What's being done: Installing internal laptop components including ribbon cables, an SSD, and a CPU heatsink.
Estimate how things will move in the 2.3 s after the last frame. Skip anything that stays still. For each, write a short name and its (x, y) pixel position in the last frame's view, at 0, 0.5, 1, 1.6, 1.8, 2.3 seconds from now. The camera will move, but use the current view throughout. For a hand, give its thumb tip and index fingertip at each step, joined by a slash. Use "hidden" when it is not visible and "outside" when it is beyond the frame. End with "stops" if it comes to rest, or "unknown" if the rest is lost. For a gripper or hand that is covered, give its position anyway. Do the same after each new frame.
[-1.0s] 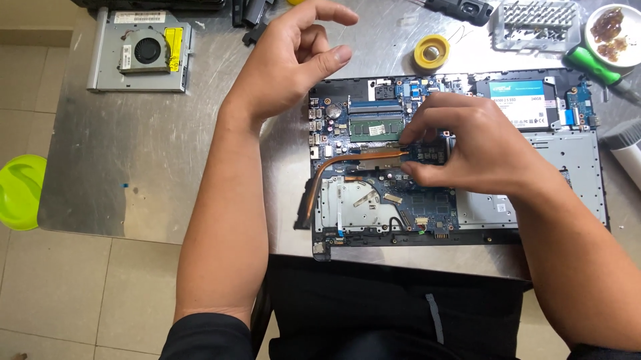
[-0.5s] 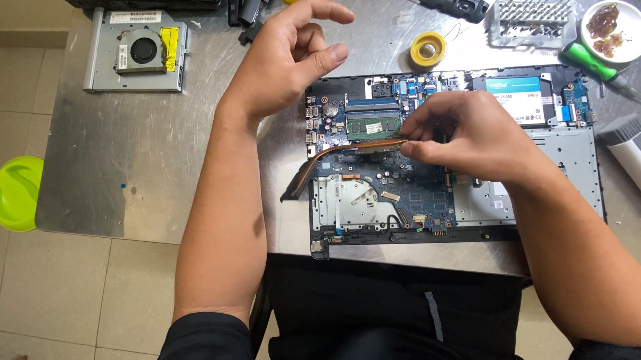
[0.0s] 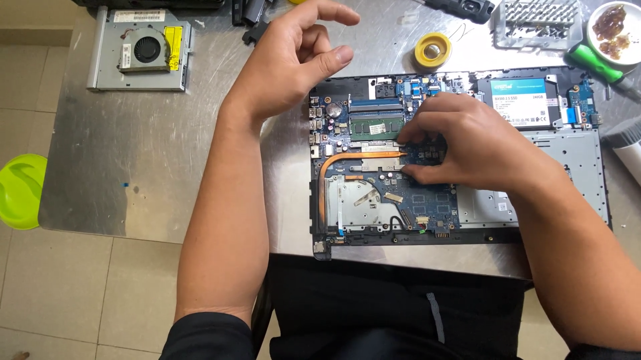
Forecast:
left hand: (349, 54)/(357, 21) (351, 54)/(358, 21) (350, 55)/(355, 22) (349, 63)/(357, 30) (350, 62)/(356, 32) (360, 79)/(366, 58)
right hand: (407, 170)/(402, 143) (407, 167)/(403, 145) (400, 166)/(401, 146) (465, 82)/(484, 31) (516, 56)/(560, 1) outside

